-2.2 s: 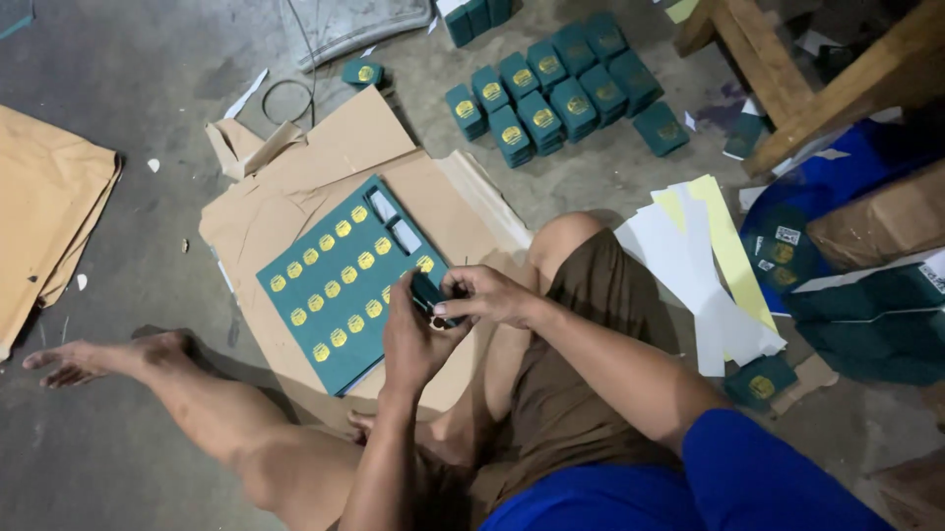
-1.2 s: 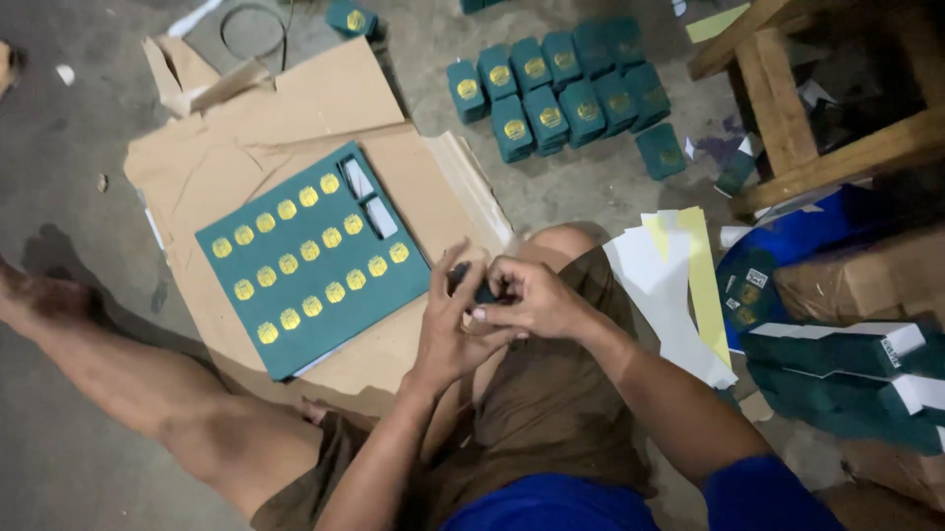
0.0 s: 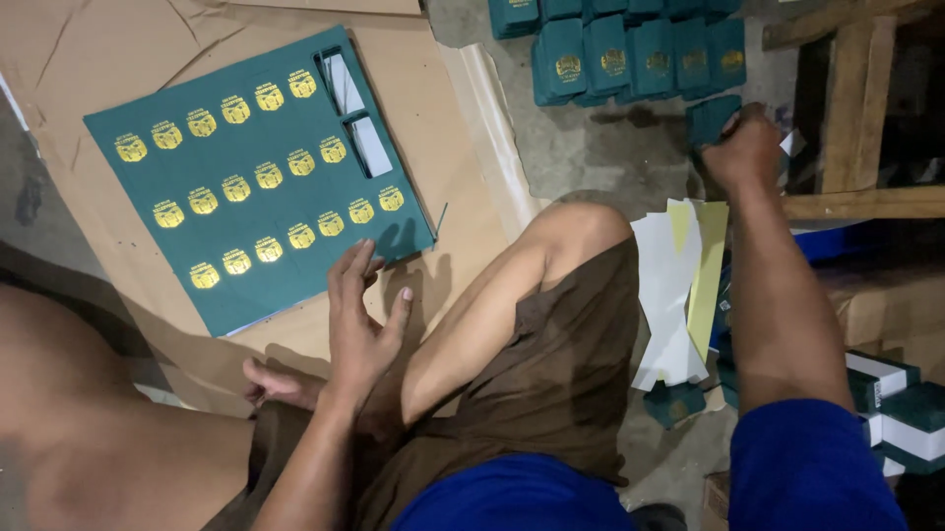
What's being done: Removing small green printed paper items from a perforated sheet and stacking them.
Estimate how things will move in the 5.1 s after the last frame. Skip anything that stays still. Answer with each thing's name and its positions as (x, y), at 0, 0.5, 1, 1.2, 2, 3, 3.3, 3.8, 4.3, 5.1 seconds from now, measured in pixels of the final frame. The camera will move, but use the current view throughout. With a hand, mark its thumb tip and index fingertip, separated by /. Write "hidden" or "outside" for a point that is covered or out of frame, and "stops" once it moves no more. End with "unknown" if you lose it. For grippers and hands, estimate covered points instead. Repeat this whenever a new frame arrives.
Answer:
small stack of green printed tags: (715, 119) (678, 128) stops
small stack of green printed tags: hidden hidden hidden hidden (386, 195) (377, 208) (377, 211) stops
left hand: (406, 292)/(367, 240) (369, 301)/(346, 266) (324, 183)/(323, 181) (333, 185)/(330, 180) (342, 182)/(341, 172) (331, 209)/(317, 166) (329, 212)/(318, 170) (327, 213)/(320, 181) (370, 199)/(340, 211) (374, 193)/(385, 202)
right hand: (698, 142)/(733, 126) (723, 144)/(740, 130) (419, 203)/(416, 185) (417, 213)/(396, 200) (402, 212)/(403, 200) (381, 177)/(367, 187) (377, 180)/(363, 193) (385, 179)/(372, 192) (368, 173)/(365, 191) (394, 182)/(398, 187)

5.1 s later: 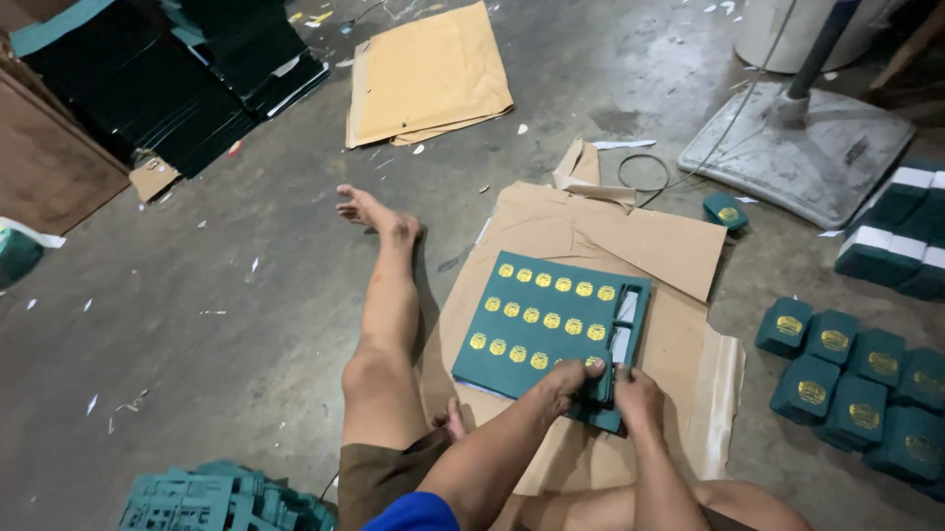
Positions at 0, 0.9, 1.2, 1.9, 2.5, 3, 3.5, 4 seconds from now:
small stack of green printed tags: (596, 379) (552, 437) (538, 413) (539, 400) (557, 402) (552, 401) (554, 399) (550, 388)
left hand: (604, 364)/(605, 376) (548, 443)/(542, 396) (534, 387)/(521, 385) (532, 366)/(542, 386) (537, 375)/(549, 406) (538, 365)/(554, 398) (546, 367)/(557, 393) (547, 370)/(549, 367)
right hand: (622, 366)/(620, 374) (555, 453)/(553, 437) (535, 426)/(542, 407) (541, 412)/(546, 398) (581, 396)/(566, 400) (581, 401)/(563, 401) (577, 399)/(561, 395) (588, 385)/(556, 387)

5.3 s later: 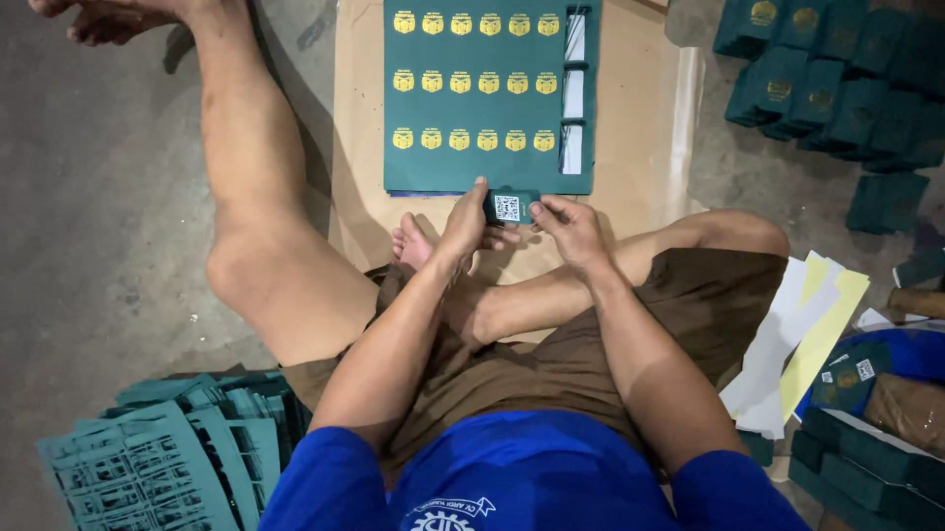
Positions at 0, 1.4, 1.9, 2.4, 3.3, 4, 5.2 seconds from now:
small stack of green printed tags: (512, 208) (513, 217) (511, 221) (507, 223) (509, 223) (511, 222) (526, 228)
left hand: (480, 180)/(503, 197) (497, 185)/(509, 206) (499, 188)/(516, 207) (499, 190)/(515, 209) (500, 191)/(515, 206) (502, 192)/(520, 206) (524, 201)/(518, 199)
right hand: (533, 210)/(529, 207) (552, 207)/(533, 205) (552, 212)/(532, 206) (552, 214)/(529, 208) (555, 212)/(529, 212) (557, 213)/(532, 209) (545, 226)/(522, 212)

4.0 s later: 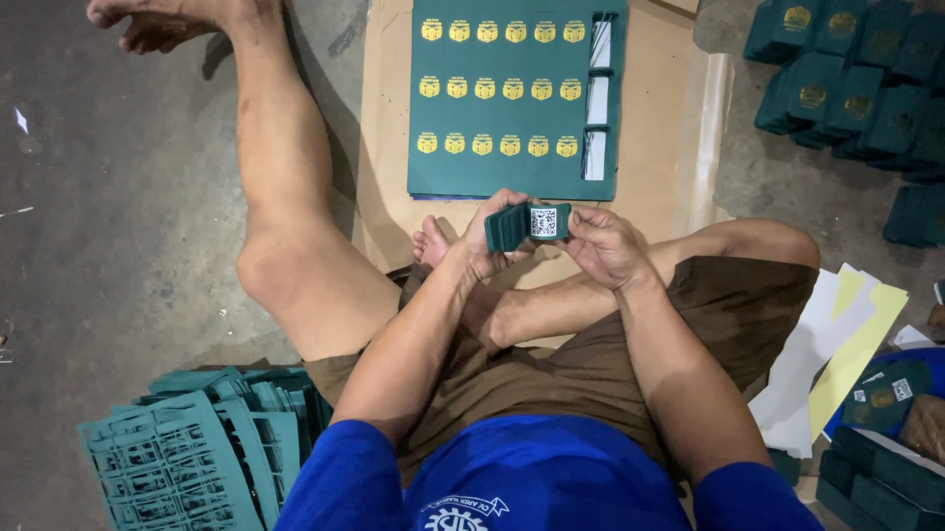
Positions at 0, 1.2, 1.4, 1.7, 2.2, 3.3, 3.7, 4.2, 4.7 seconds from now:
small stack of green printed tags: (529, 224) (533, 231) (534, 234) (534, 230) (553, 228) outside outside outside (943, 207)
left hand: (521, 194)/(538, 208) (542, 203)/(536, 202) (560, 207)/(551, 200) (566, 212)/(558, 207) (592, 265)/(589, 188) (560, 241)/(553, 227) stops
right hand: (575, 215)/(550, 212) (563, 228)/(541, 214) (558, 235)/(546, 223) (556, 245)/(551, 234) (573, 237)/(572, 233) outside (941, 245)/outside (941, 250)/outside (850, 269)/(859, 269)

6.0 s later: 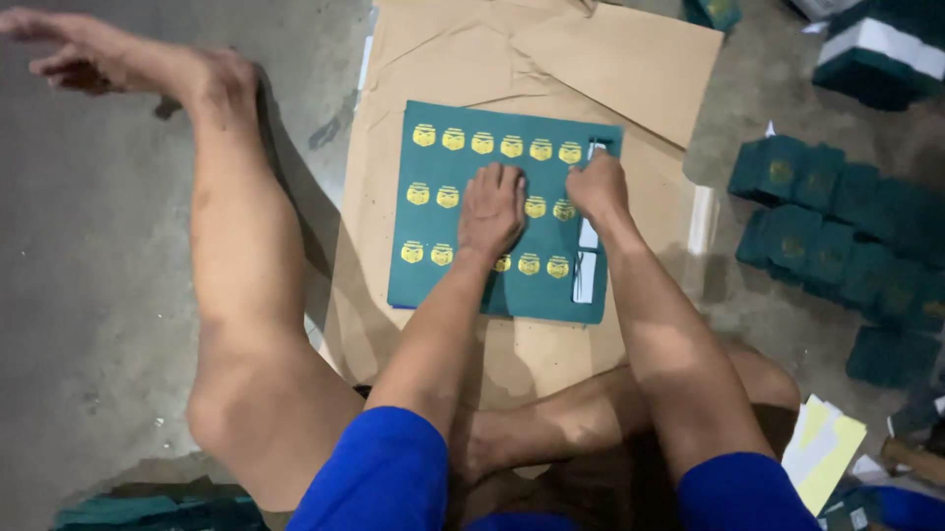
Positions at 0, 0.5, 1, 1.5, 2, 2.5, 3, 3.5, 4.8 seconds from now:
green perforated sheet stack with gold logos: (505, 212) (505, 212) (505, 207) (500, 209) (482, 218) stops
left hand: (521, 183)/(518, 179) (515, 181)/(510, 158) (390, 157)/(393, 167) (471, 150)/(456, 137) (532, 150)/(523, 143) (533, 153)/(523, 139) (529, 161)/(529, 135) (528, 158)/(528, 133) (550, 142)/(529, 152)
right hand: (574, 170)/(584, 165) (578, 158)/(583, 155) (575, 164)/(569, 152) (575, 160)/(579, 157) (571, 161)/(566, 158) (566, 148)/(560, 154) (570, 126)/(551, 143) (567, 130)/(545, 142) (563, 121)/(547, 122)

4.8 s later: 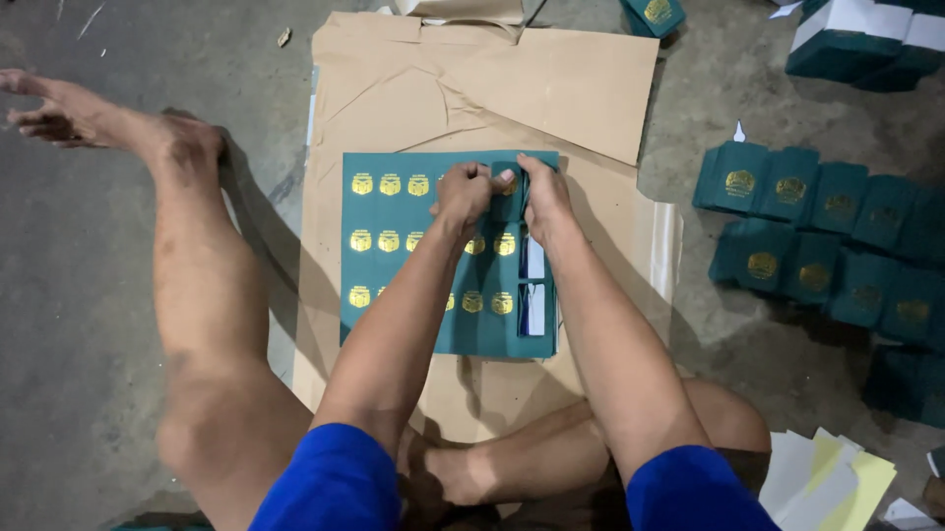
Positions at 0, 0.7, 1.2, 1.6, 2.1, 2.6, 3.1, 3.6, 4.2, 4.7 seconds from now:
small stack of green printed tags: (506, 190) (507, 186) (487, 187) (503, 186) (505, 186) (484, 198) (505, 438) (501, 508) (461, 469) (457, 454)
left hand: (511, 175)/(492, 188) (523, 171)/(506, 174) (488, 171)/(491, 169) (502, 168)/(495, 170) (504, 161)/(496, 161) (497, 167)/(495, 168) (502, 392)/(502, 381) (492, 500)/(498, 461) (461, 396)/(471, 381) (437, 386)/(472, 394)
right hand: (523, 153)/(511, 155) (525, 152)/(515, 158) (529, 152)/(513, 166) (520, 141)/(511, 163) (535, 161)/(529, 164) (573, 298)/(570, 274) (524, 424)/(530, 387) (486, 458)/(498, 407) (469, 468)/(471, 439) (480, 440)/(487, 435)

